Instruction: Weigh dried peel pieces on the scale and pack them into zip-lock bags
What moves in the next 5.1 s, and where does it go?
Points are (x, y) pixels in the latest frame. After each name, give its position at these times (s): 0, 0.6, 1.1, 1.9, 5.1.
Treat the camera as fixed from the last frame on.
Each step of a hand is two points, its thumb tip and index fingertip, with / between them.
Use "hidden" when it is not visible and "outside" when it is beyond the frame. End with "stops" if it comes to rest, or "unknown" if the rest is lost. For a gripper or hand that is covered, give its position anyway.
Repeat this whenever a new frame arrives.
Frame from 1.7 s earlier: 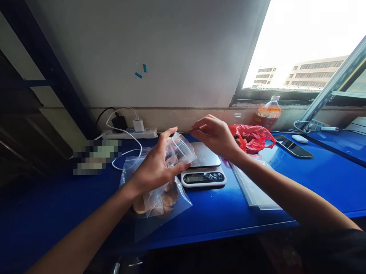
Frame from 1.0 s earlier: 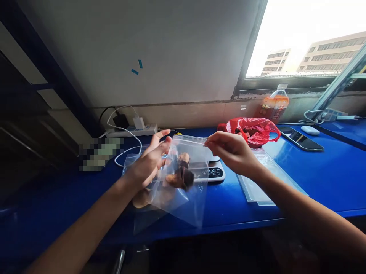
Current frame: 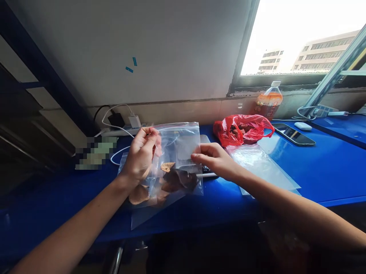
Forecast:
clear zip-lock bag with dark peel: (175, 161) (185, 146) (189, 143) (183, 167) (133, 171)
left hand: (160, 132)/(157, 134) (171, 136)/(172, 140) (170, 134)/(171, 135) (165, 137)/(173, 143) (152, 141)/(152, 141)
right hand: (190, 158)/(196, 164) (198, 138)/(200, 147) (204, 134)/(206, 142) (199, 139)/(200, 147) unknown

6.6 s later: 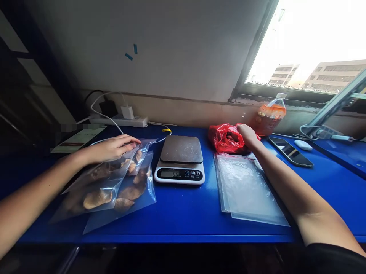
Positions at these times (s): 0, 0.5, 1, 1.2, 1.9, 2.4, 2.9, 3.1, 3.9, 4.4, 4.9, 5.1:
tan dried peel pieces: hidden hidden hidden (260, 115) (187, 150) (183, 147) stops
left hand: (137, 145)/(141, 143) (136, 146)/(141, 143) (135, 146)/(141, 144) (136, 146)/(141, 144) (135, 147)/(141, 145) (132, 149)/(139, 147) (131, 146)/(137, 143) (133, 143)/(137, 143) (127, 142)/(134, 136) (134, 157)/(143, 155) (135, 158)/(144, 157) (136, 155)/(145, 155)

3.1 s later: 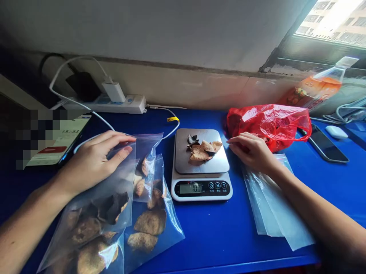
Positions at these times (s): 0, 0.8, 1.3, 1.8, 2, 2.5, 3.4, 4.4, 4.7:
clear zip-lock bag with red seal: (277, 204) (277, 204) (277, 204) (277, 204) (277, 204) (271, 192) (189, 263) (227, 268) outside
left hand: (131, 147)/(136, 141) (124, 156)/(133, 143) (140, 177)/(151, 168) (141, 177)/(152, 169) (143, 178)/(155, 170) outside/(217, 267) (171, 225)/(172, 204) (180, 254)/(188, 258) outside/(183, 260)
right hand: (231, 146)/(227, 146) (226, 147)/(223, 146) (261, 152)/(268, 160) (250, 160)/(245, 151) (245, 157)/(244, 155) (242, 151)/(244, 154) (183, 217)/(185, 225) (206, 259)/(215, 253) (200, 240)/(208, 230)

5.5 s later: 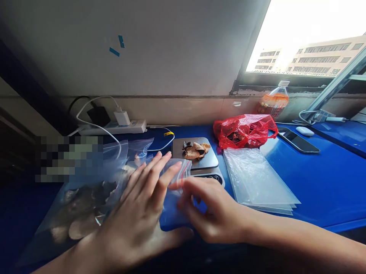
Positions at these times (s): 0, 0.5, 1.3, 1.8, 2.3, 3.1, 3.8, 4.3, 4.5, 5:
clear zip-lock bag with red seal: (170, 194) (170, 201) (171, 204) (173, 207) (166, 192) (164, 194) (162, 194) (164, 191) (166, 188) (165, 185)
tan dried peel pieces: (196, 151) (196, 151) (196, 151) (196, 151) (192, 168) (154, 204) (155, 201) (156, 199) stops
small dark curled peel piece: (186, 145) (186, 145) (186, 145) (186, 145) (186, 145) (186, 145) (186, 145) (193, 156) (180, 177) (174, 173)
orange-brown dried peel piece: hidden hidden hidden hidden (202, 149) (196, 151) (175, 186) (173, 185) (170, 183) (171, 169)
left hand: (183, 222)/(179, 165) (177, 225)/(185, 177) (183, 235)/(183, 170) (181, 226)/(191, 181) (183, 206)/(174, 159) (181, 209)/(177, 165) (180, 205)/(173, 160) (178, 204)/(174, 161) (178, 200)/(173, 159) (175, 201)/(159, 151)
right hand: (183, 203)/(173, 196) (178, 248)/(174, 235) (198, 177)/(194, 173) (205, 158)/(191, 146) (202, 175)/(200, 162) (206, 151)/(205, 153) (193, 147)/(189, 142) (194, 161)/(197, 162) (181, 188)/(181, 185) (186, 198)/(185, 205)

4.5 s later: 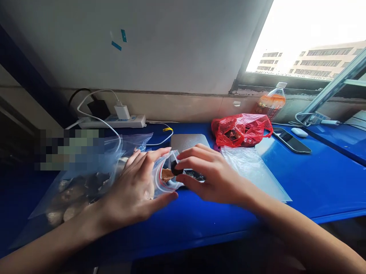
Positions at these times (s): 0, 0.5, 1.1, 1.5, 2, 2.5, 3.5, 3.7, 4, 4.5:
clear zip-lock bag with red seal: (163, 175) (161, 171) (178, 196) (182, 193) (191, 231) (192, 233) (174, 195) (164, 181) (142, 152) (115, 154)
tan dried peel pieces: (153, 188) (153, 186) (190, 212) (194, 209) (204, 249) (207, 256) (186, 208) (179, 193) (161, 163) (128, 153)
small dark curled peel piece: (176, 167) (171, 165) (180, 214) (184, 210) hidden hidden hidden hidden hidden hidden
orange-brown dried peel piece: (167, 174) (168, 161) (190, 191) (193, 187) (203, 216) (207, 224) (188, 185) (181, 175) (162, 150) hidden
left hand: (174, 190)/(170, 152) (171, 190)/(158, 143) (157, 155)/(156, 159) (156, 154)/(155, 160) (169, 178)/(168, 184) (172, 186)/(173, 191) (144, 153)/(146, 157) (128, 141)/(131, 146) (98, 122)/(100, 118) (116, 129)/(99, 113)
right hand: (177, 177)/(177, 175) (181, 186)/(180, 192) (197, 155)/(191, 149) (200, 150)/(194, 143) (179, 180)/(179, 178) (177, 186)/(180, 187) (197, 150)/(197, 153) (207, 144)/(206, 146) (252, 116)/(249, 116) (239, 134)/(236, 129)

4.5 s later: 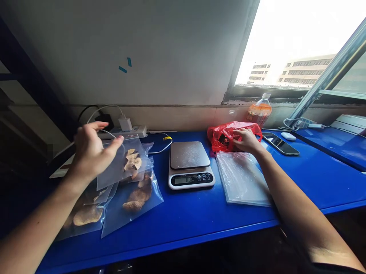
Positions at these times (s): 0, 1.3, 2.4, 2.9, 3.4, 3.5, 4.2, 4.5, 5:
clear zip-lock bag with red seal: (121, 161) (134, 161) stops
lobed brown dried peel: hidden hidden (252, 129) (258, 118) (191, 155) stops
left hand: (122, 139)/(109, 126) (153, 161)/(152, 152) (152, 162)/(153, 154) (152, 163)/(154, 154) (152, 164)/(154, 155) (151, 164)/(154, 155) (152, 166)/(154, 156) stops

